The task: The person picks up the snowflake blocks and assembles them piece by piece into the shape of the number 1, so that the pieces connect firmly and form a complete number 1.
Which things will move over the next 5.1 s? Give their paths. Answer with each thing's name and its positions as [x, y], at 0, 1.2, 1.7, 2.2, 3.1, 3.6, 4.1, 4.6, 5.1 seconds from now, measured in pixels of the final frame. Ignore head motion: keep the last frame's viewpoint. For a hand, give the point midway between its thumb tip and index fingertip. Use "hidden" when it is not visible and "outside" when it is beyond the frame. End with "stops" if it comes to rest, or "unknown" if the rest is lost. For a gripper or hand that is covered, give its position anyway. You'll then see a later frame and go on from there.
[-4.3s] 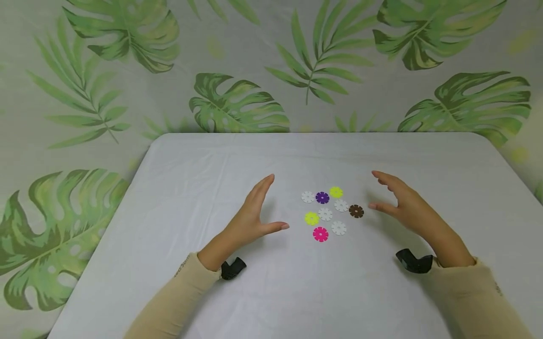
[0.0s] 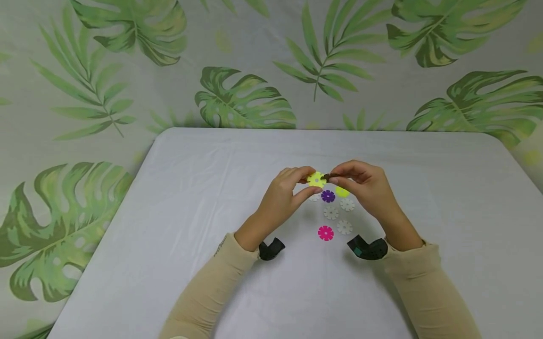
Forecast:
yellow snowflake block: [316, 180] [315, 179] [315, 181] [314, 181] [313, 184] [307, 189] [304, 186] [301, 183] [300, 182]
brown snowflake block: [327, 176] [331, 178] [328, 178] [325, 178] [326, 179] [318, 185] [315, 182] [313, 179] [312, 179]
right hand: [334, 179] [335, 177] [334, 181] [331, 181] [332, 177] [327, 181] [339, 182] [353, 204] [347, 222]

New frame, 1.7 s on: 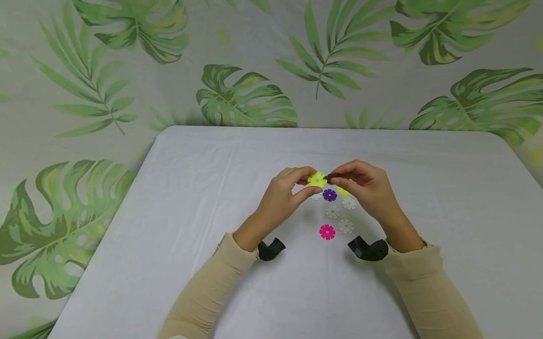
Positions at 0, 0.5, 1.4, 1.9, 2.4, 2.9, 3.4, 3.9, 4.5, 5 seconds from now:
yellow snowflake block: [317, 180] [316, 180] [315, 183] [309, 188] [305, 185] [303, 181] [302, 181] [302, 182] [304, 184] [304, 187]
brown snowflake block: [330, 177] [327, 177] [328, 178] [320, 184] [317, 181] [315, 178] [314, 178] [314, 178] [316, 181] [317, 184]
white snowflake block: [345, 226] [345, 226] [345, 226] [345, 226] [345, 226] [345, 226] [345, 226] [348, 227] [352, 193] [342, 182]
right hand: [336, 180] [333, 180] [334, 176] [329, 180] [341, 181] [355, 204] [349, 221] [351, 224] [357, 193] [346, 183]

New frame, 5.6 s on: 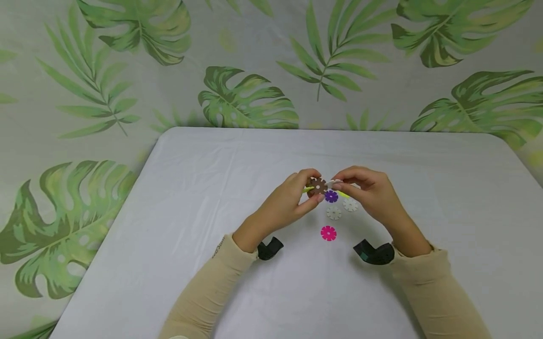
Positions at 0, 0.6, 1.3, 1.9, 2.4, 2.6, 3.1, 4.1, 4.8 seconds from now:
yellow snowflake block: [307, 188] [305, 188] [303, 192] [299, 195] stops
brown snowflake block: [317, 186] [316, 186] [314, 188] [308, 188] [304, 187] stops
white snowflake block: [333, 183] [328, 183] [328, 185] [322, 187] [317, 183] stops
white snowflake block: [350, 204] [350, 204] [350, 204] [350, 204] [350, 204] [350, 204] [350, 204] [353, 180] [336, 180]
right hand: [337, 187] [331, 186] [336, 184] [336, 182] [354, 188] [354, 195] [354, 204] [357, 182] [341, 182]

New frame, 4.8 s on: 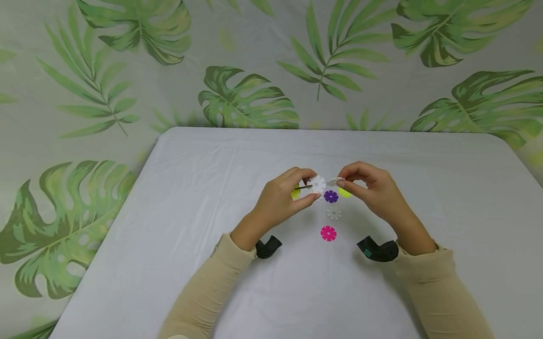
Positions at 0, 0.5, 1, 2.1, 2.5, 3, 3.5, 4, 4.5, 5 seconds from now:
white snowflake block: [316, 185] [318, 187] [317, 186] [309, 193] [304, 187] stops
white snowflake block: [336, 180] [331, 182] [330, 181] [320, 188] [316, 184] stops
white snowflake block: [333, 214] [333, 214] [333, 214] [333, 214] [333, 214] [333, 214] [333, 214] [338, 203] [341, 183] [333, 180]
right hand: [341, 182] [337, 187] [338, 185] [330, 186] [337, 185] [337, 202] [336, 212] [341, 201] [344, 183] [335, 182]

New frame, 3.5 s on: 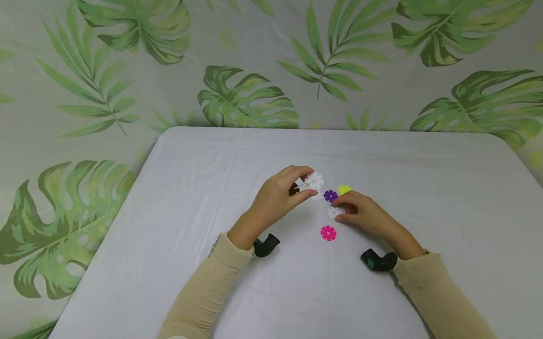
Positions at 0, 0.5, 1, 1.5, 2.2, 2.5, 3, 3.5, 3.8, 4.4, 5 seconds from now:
white snowflake block: [315, 180] [315, 181] [315, 182] [316, 183] [317, 187] [317, 185] [312, 188] [308, 191] [307, 189] [302, 186] [302, 186]
white snowflake block: [333, 213] [339, 202] [342, 183] [333, 179] [330, 183] [329, 180] [327, 184] [320, 188] [319, 186] [315, 183] [315, 182]
right hand: [336, 212] [341, 201] [344, 182] [335, 181] [333, 187] [336, 183] [336, 183] [329, 187] [337, 181] [348, 181] [348, 189]

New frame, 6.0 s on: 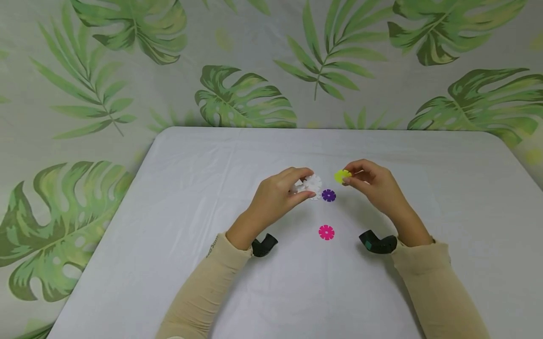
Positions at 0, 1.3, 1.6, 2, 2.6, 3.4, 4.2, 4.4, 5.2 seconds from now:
white snowflake block: [312, 183] [315, 187] [313, 185] [310, 187] [305, 190] [298, 184] stops
yellow snowflake block: [343, 176] [327, 184] [328, 182] [325, 185] [318, 187] [308, 181] stops
pink snowflake block: [326, 233] [326, 233] [326, 233] [326, 233] [326, 233] [326, 233] [327, 232] [329, 229] [336, 189]
right hand: [347, 177] [333, 188] [336, 185] [333, 186] [326, 187] [334, 211] [328, 231] [330, 229] [339, 189]

